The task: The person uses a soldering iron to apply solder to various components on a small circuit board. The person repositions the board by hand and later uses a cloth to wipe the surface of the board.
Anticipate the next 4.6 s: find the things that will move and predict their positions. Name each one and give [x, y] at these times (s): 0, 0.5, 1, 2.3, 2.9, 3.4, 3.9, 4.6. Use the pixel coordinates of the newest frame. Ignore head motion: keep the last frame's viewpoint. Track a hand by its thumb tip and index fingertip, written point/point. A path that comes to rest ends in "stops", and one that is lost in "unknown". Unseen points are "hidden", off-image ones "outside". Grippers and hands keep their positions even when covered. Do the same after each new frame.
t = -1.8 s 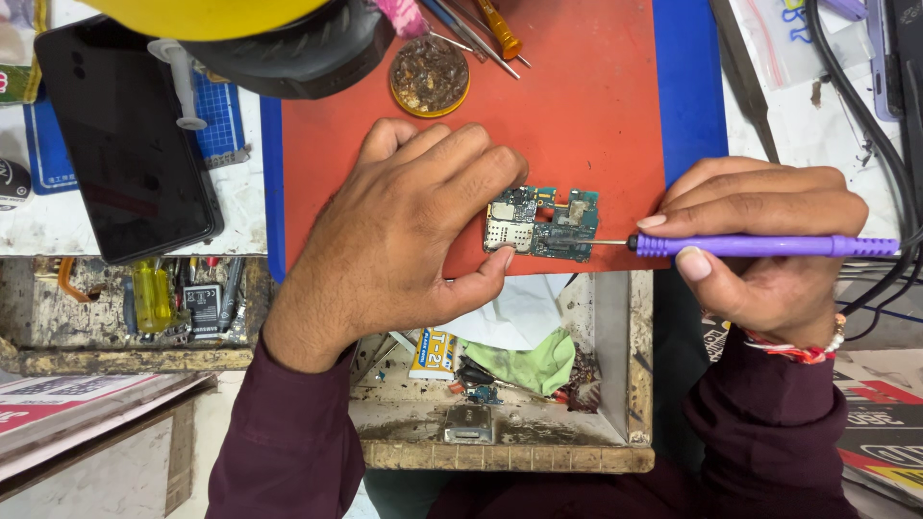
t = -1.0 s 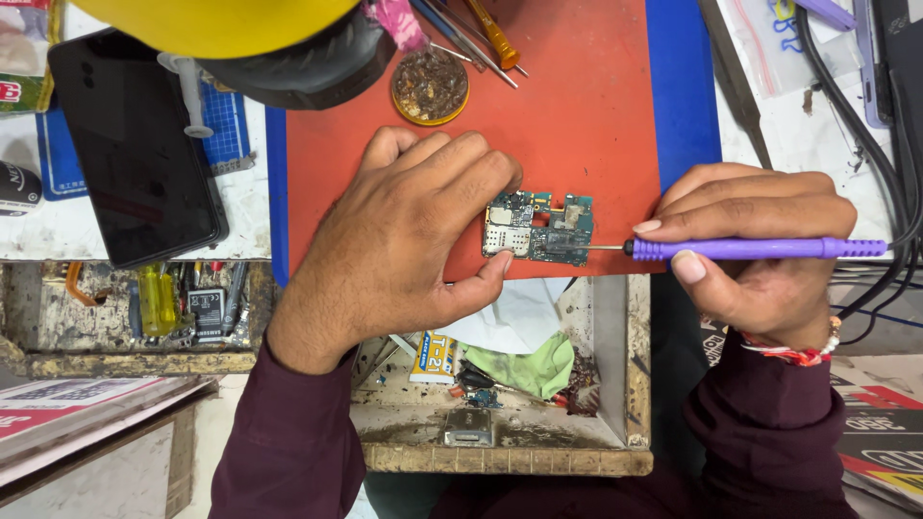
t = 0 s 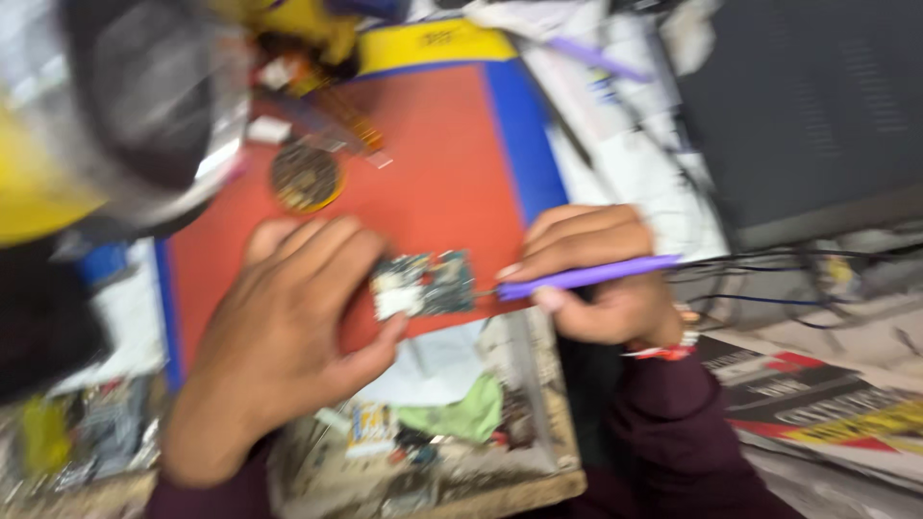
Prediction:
small green circuit board: [424, 284] [409, 273] [473, 257] [367, 333] [364, 344] [350, 348] stops
purple-handled soldering tool: [565, 281] [556, 259] [619, 246] [524, 296] [519, 329] [502, 331] [517, 340] [510, 342]
left hand: [397, 326]/[379, 258] [381, 313]/[357, 242] [442, 298]/[429, 232] [337, 387]/[295, 319] [344, 391]/[317, 325] [341, 390]/[312, 323] stops
right hand: [537, 296]/[515, 275] [528, 275]/[503, 254] [594, 271]/[569, 248] [495, 313]/[469, 294] [480, 338]/[461, 313] [468, 341]/[450, 310] [482, 347]/[468, 318] [471, 341]/[459, 316]

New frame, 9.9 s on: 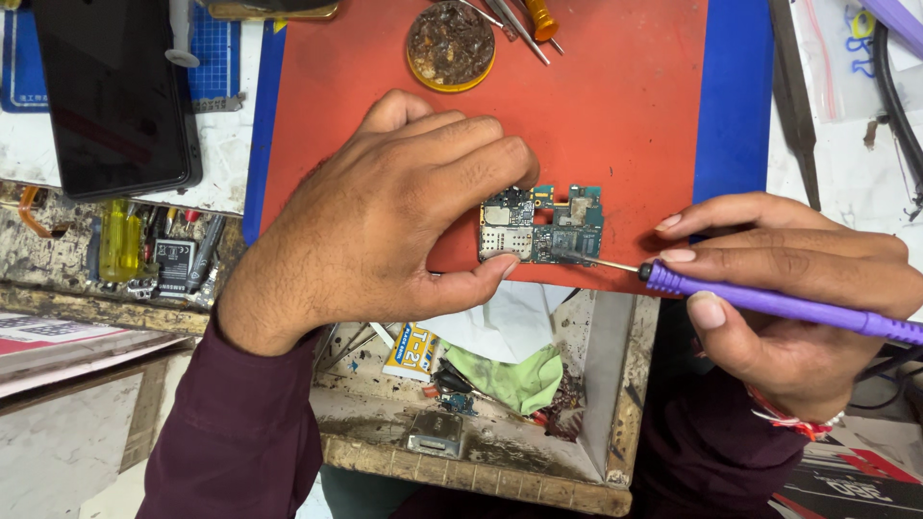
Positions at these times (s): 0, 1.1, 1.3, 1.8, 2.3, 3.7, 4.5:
small green circuit board: [539, 225] [541, 227] [541, 227] [539, 227] [541, 210] [528, 240] [531, 232]
left hand: [498, 271]/[517, 186] [499, 272]/[518, 185] [498, 273]/[516, 186] [505, 272]/[512, 189] [516, 293]/[556, 153] [525, 320]/[522, 179] [530, 308]/[531, 175]

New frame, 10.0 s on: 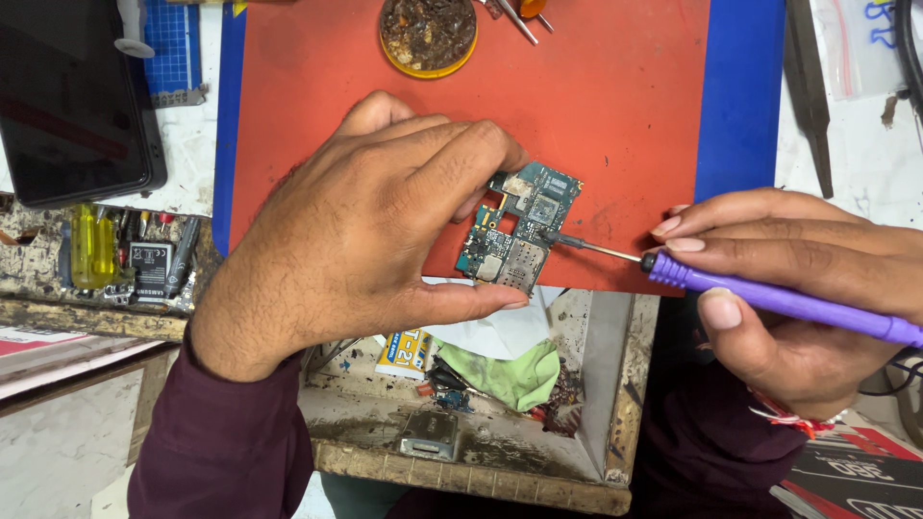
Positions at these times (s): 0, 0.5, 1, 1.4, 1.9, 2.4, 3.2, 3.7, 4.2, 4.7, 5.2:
small green circuit board: [518, 228] [518, 228] [519, 227] [519, 227] [518, 228] [518, 229] [520, 228] [520, 229] [520, 230] [537, 251] [543, 248]
purple-handled soldering tool: [748, 293] [745, 293] [745, 296] [745, 298] [745, 294] [746, 295] [748, 294] [749, 293] [752, 295] [766, 292] [778, 288]
left hand: [518, 313]/[509, 181] [517, 309]/[508, 178] [516, 312]/[512, 178] [518, 314]/[509, 179] [517, 314]/[509, 179] [517, 313]/[508, 180] [517, 311]/[508, 181] [517, 315]/[509, 183] [518, 316]/[509, 182] [557, 377]/[508, 175] [525, 362]/[515, 179]
right hand: [699, 275]/[690, 244] [695, 275]/[689, 244] [696, 278]/[690, 246] [694, 280]/[687, 248] [698, 277]/[689, 246] [700, 279]/[691, 247] [698, 279]/[692, 248] [697, 279]/[691, 247] [701, 277]/[692, 245] [731, 272]/[720, 242] [754, 275]/[739, 241]

